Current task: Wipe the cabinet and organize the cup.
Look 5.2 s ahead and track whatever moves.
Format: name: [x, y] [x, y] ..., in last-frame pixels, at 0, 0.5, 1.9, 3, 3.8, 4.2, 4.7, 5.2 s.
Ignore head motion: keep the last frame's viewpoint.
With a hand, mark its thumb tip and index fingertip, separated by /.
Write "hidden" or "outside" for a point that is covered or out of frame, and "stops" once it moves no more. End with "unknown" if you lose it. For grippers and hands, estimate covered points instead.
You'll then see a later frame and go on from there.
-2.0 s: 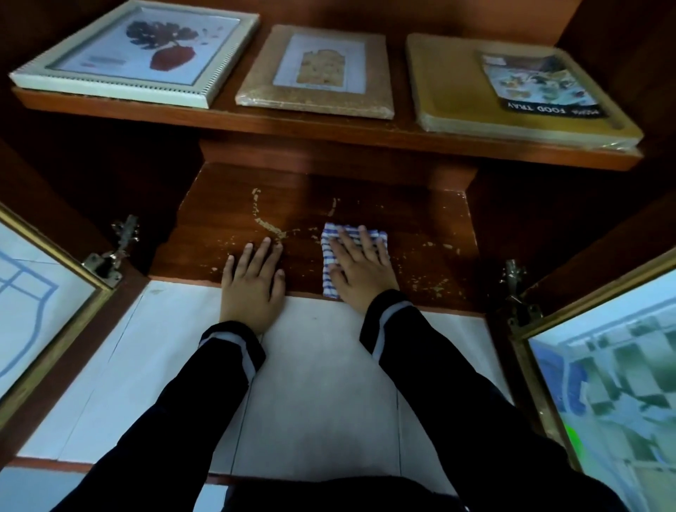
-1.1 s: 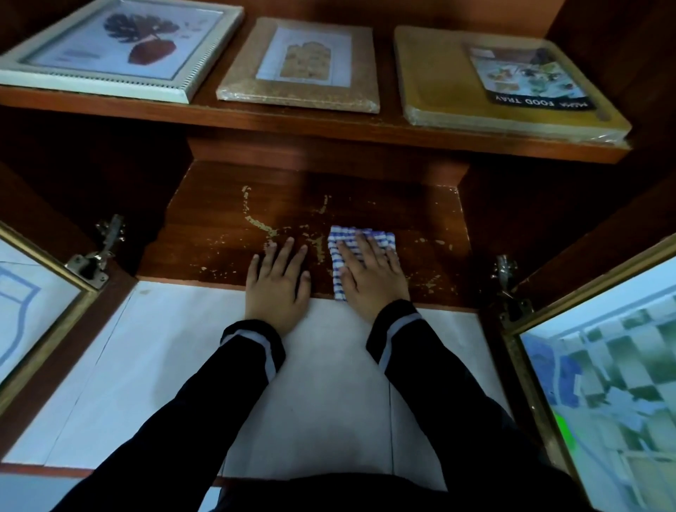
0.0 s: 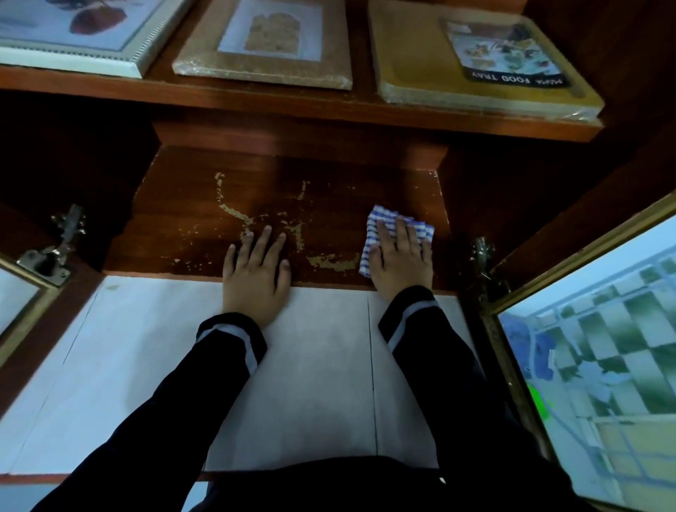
blue and white checked cloth: [395, 243] [409, 235] [388, 232] [353, 212] [410, 214] [351, 188] [344, 240] [331, 209]
left hand: [284, 261]/[279, 236] [283, 262]/[278, 237] [283, 262]/[278, 237] [284, 262]/[278, 238] [283, 264]/[279, 239] [284, 263]/[279, 239] [273, 261]/[269, 239] [255, 267]/[253, 244]
right hand: [376, 245]/[384, 219] [390, 238]/[398, 212] [368, 237]/[376, 210] [333, 216]/[336, 193] [392, 218]/[401, 196] [331, 192]/[335, 172] [329, 246]/[324, 219] [311, 214]/[315, 191]

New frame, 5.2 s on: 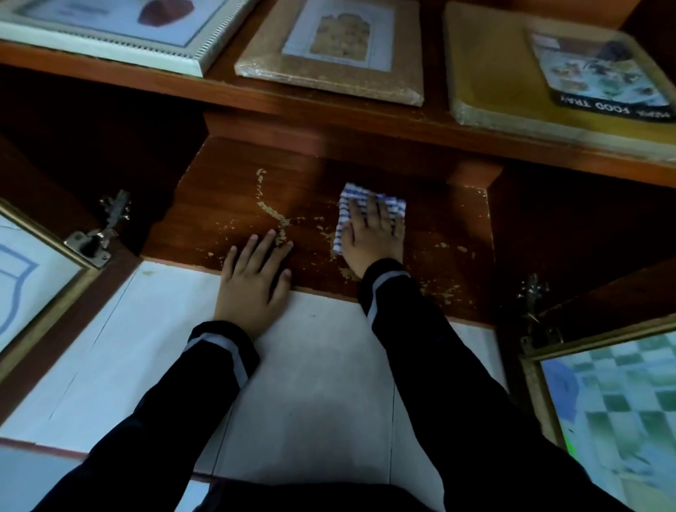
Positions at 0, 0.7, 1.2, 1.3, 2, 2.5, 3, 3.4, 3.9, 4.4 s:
blue and white checked cloth: [369, 219] [453, 240] [388, 212] [375, 225] [360, 206] [339, 239] [311, 192] [304, 224] [313, 181] [296, 220]
left hand: [285, 270]/[285, 246] [302, 274]/[300, 247] [301, 274]/[301, 247] [302, 274]/[301, 247] [272, 264]/[271, 239] [257, 262]/[251, 239] [240, 260]/[238, 237] [237, 262]/[233, 239] [234, 259]/[227, 234] [229, 258]/[219, 234]
right hand: [348, 222]/[354, 198] [431, 244]/[442, 219] [366, 216]/[373, 192] [353, 230]/[357, 203] [339, 210]/[344, 187] [323, 246]/[319, 216] [290, 198]/[293, 175] [287, 232]/[282, 203] [294, 185]/[298, 163] [279, 228]/[274, 200]

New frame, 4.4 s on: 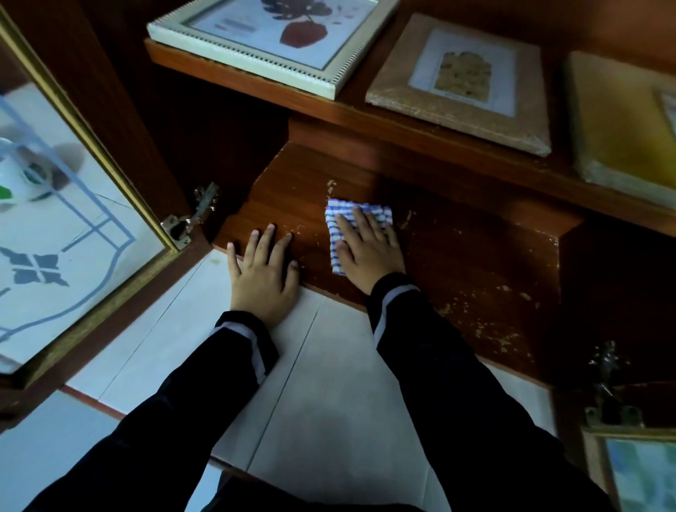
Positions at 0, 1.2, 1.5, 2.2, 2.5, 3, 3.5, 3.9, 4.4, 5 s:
blue and white checked cloth: [359, 235] [278, 222] [281, 200] [298, 198] [291, 231] [291, 245] [287, 245] [282, 244] [350, 275] [361, 281]
left hand: [292, 262]/[285, 236] [228, 254]/[188, 210] [227, 253]/[189, 210] [221, 253]/[190, 210] [223, 266]/[190, 215] [217, 304]/[202, 257] [208, 308]/[185, 264] [220, 311]/[217, 266] [283, 284]/[292, 248] [287, 280]/[292, 249]
right hand: [342, 241]/[342, 212] [252, 228]/[259, 200] [259, 205]/[264, 181] [276, 207]/[288, 180] [268, 246]/[272, 210] [263, 265]/[278, 225] [259, 262]/[275, 225] [251, 260]/[271, 223] [320, 287]/[341, 250] [328, 290]/[352, 256]

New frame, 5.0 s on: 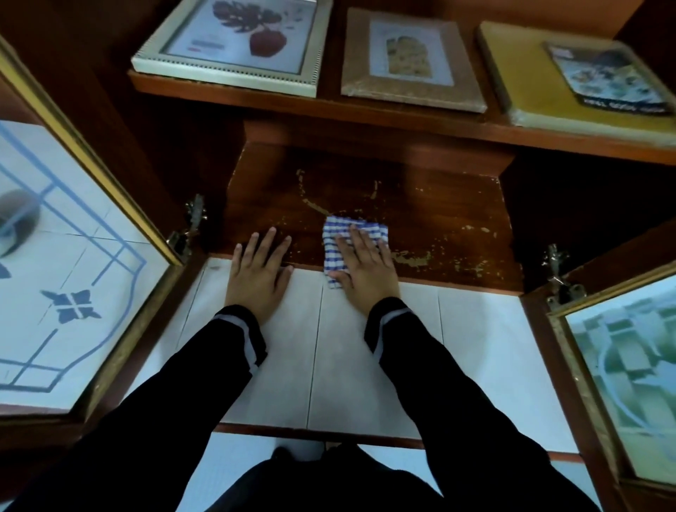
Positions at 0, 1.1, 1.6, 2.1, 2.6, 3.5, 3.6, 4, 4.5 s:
blue and white checked cloth: [354, 250] [436, 262] [440, 264] [446, 263] [471, 262] [475, 211] [477, 203] [430, 184] [353, 185]
left hand: [290, 266]/[284, 239] [341, 268]/[334, 238] [387, 273]/[379, 242] [392, 262]/[387, 238] [390, 263]/[385, 239] [367, 254]/[356, 227] [362, 251]/[350, 224] [327, 245]/[309, 221] [294, 252]/[274, 231]
right hand: [329, 265]/[340, 232] [419, 279]/[422, 252] [426, 280]/[427, 252] [435, 281]/[430, 249] [463, 268]/[454, 248] [459, 215]/[467, 198] [461, 205]/[470, 189] [414, 188]/[420, 171] [337, 189]/[337, 170]

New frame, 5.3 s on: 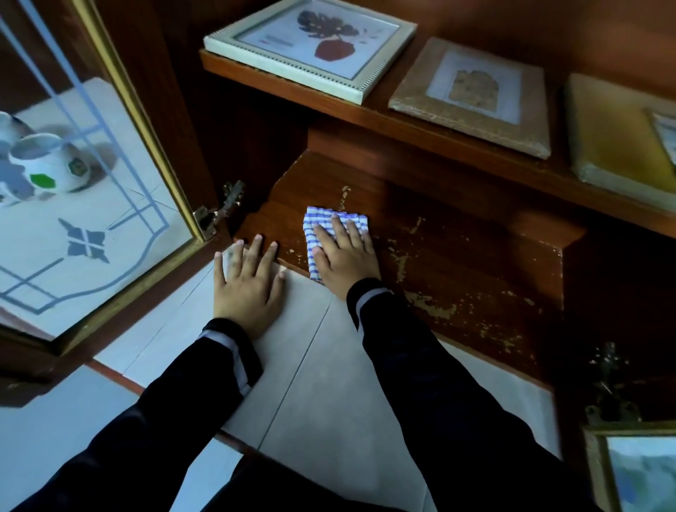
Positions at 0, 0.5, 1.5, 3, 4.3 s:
blue and white checked cloth: [336, 242] [293, 230] [280, 311] outside outside
left hand: [280, 272]/[269, 248] [248, 287]/[238, 256] [219, 354]/[220, 312] outside outside
right hand: [318, 248]/[318, 223] [259, 255]/[275, 216] [278, 343]/[280, 321] outside outside

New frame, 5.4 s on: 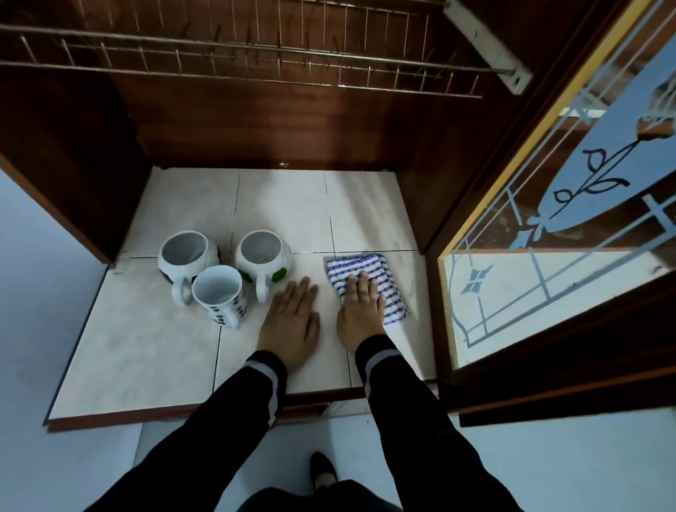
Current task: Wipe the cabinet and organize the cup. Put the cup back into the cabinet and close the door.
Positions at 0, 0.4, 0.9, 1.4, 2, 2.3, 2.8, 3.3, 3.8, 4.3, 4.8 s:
white mug with dark printed pattern: [221, 295] [221, 295] [221, 295] [221, 295] [229, 299] [228, 317] [225, 371] [254, 418] outside outside [607, 382]
round white mug with green patches: [263, 259] [263, 259] [263, 259] [263, 259] [267, 266] [273, 284] [290, 341] [329, 407] outside outside outside
left hand: [315, 313]/[312, 292] [308, 323]/[307, 304] [259, 362]/[269, 345] [226, 328]/[235, 318] [227, 320]/[235, 338] [202, 337]/[216, 362] [184, 391]/[181, 419] [217, 448]/[223, 469] outside outside [590, 388]/[620, 410]
right hand: [345, 305]/[356, 273] [336, 300]/[345, 275] [289, 311]/[285, 304] [260, 278]/[252, 290] [268, 282]/[265, 299] [277, 299]/[275, 319] [303, 357]/[292, 380] [351, 435]/[344, 468] outside outside outside

